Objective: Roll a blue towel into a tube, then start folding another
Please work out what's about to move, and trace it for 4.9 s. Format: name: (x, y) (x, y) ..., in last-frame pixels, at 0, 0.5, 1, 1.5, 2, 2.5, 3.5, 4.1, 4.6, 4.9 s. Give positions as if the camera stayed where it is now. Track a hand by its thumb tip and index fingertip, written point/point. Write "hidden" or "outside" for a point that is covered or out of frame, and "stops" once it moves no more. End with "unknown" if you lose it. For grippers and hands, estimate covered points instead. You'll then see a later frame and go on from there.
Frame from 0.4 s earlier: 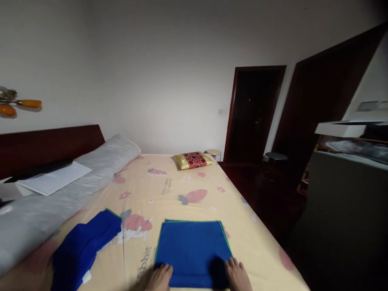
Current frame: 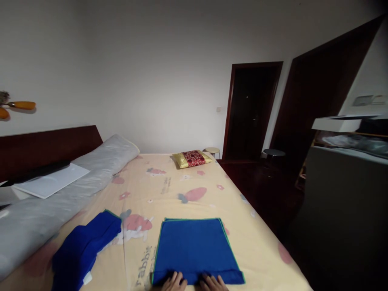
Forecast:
left hand: (180, 290)/(187, 282) (164, 289)/(173, 269) (160, 286)/(170, 268) (157, 278)/(166, 266) (151, 275)/(158, 270) (146, 278)/(156, 274) unknown

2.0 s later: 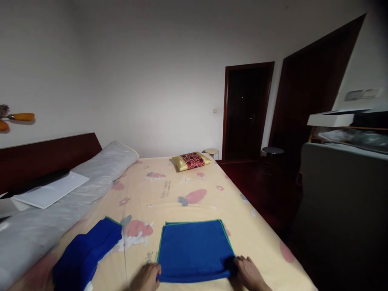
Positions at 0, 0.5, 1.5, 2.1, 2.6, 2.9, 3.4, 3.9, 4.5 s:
blue towel with green trim: (195, 251) (195, 253) (196, 260) stops
right hand: (244, 273)/(233, 266) (246, 274)/(236, 269) (245, 278)/(238, 269) outside/(204, 279) outside/(209, 288) (230, 284)/(225, 279) (238, 288)/(225, 267) (238, 274)/(230, 269) (236, 275)/(231, 271)

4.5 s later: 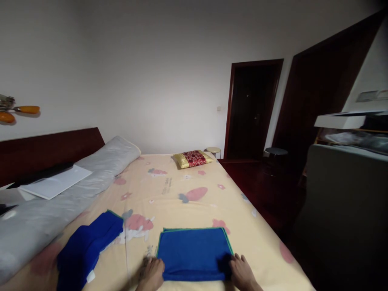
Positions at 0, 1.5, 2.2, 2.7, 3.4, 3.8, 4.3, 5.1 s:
blue towel with green trim: (195, 255) (196, 260) (195, 256) (194, 254) (194, 252) (195, 253) (195, 252) (194, 263)
left hand: (156, 278)/(164, 271) (181, 286)/(188, 281) (163, 282)/(168, 273) (155, 272)/(160, 263) (177, 290)/(185, 271) (159, 282)/(166, 260) (157, 270)/(166, 260) (183, 285)/(190, 273)
right hand: (234, 273)/(230, 268) (214, 285)/(205, 277) (235, 279)/(224, 267) (239, 266)/(231, 253) (218, 288)/(204, 271) (235, 268)/(229, 265) unknown

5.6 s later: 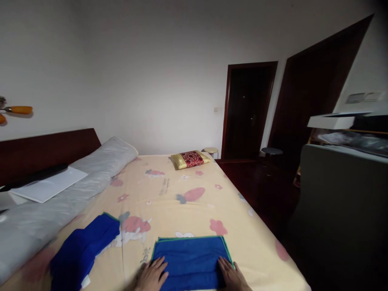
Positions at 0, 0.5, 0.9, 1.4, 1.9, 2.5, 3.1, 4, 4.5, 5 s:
left hand: (167, 275)/(169, 264) outside/(187, 275) (165, 270)/(164, 255) (163, 272)/(164, 258) outside/(185, 279) (156, 278)/(162, 272) (185, 288)/(192, 273) outside/(190, 273) (171, 274)/(175, 258) (167, 277)/(174, 267)
right hand: outside/(215, 262) (209, 290)/(204, 269) (216, 268)/(215, 255) (218, 269)/(216, 256) outside/(202, 284) (224, 277)/(217, 267) (205, 284)/(196, 272) (206, 290)/(201, 268) (219, 269)/(212, 256) (211, 277)/(205, 274)

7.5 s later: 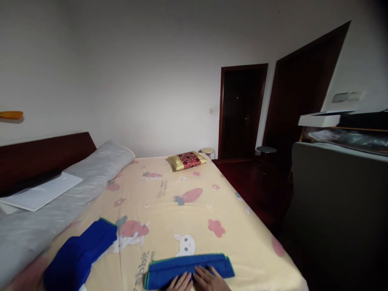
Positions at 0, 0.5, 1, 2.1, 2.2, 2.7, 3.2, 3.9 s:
blue towel with green trim: (189, 270) (190, 268) (187, 277) (188, 275) (188, 274) (189, 268) stops
left hand: outside/(194, 280) (158, 282)/(167, 265) (155, 280)/(162, 268) (164, 284)/(174, 264) (166, 287)/(179, 264) (161, 285)/(172, 263) (148, 282)/(155, 259) (147, 275)/(158, 261)
right hand: (205, 288)/(193, 275) (219, 271)/(213, 263) (219, 273)/(213, 264) (215, 272)/(199, 257) (208, 277)/(194, 263) (214, 281)/(200, 264) (226, 270)/(215, 255) (227, 271)/(217, 255)

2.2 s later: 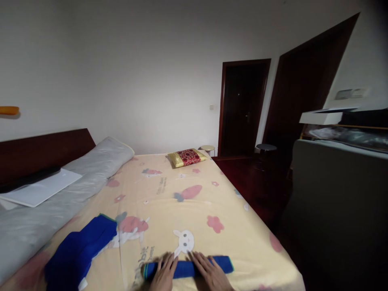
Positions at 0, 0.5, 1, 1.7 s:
left hand: (165, 280)/(178, 258) (160, 279)/(171, 257) (148, 275)/(154, 254) (147, 269)/(157, 256)
right hand: (206, 271)/(193, 258) (212, 275)/(198, 258) (223, 264)/(213, 249) (225, 265)/(215, 250)

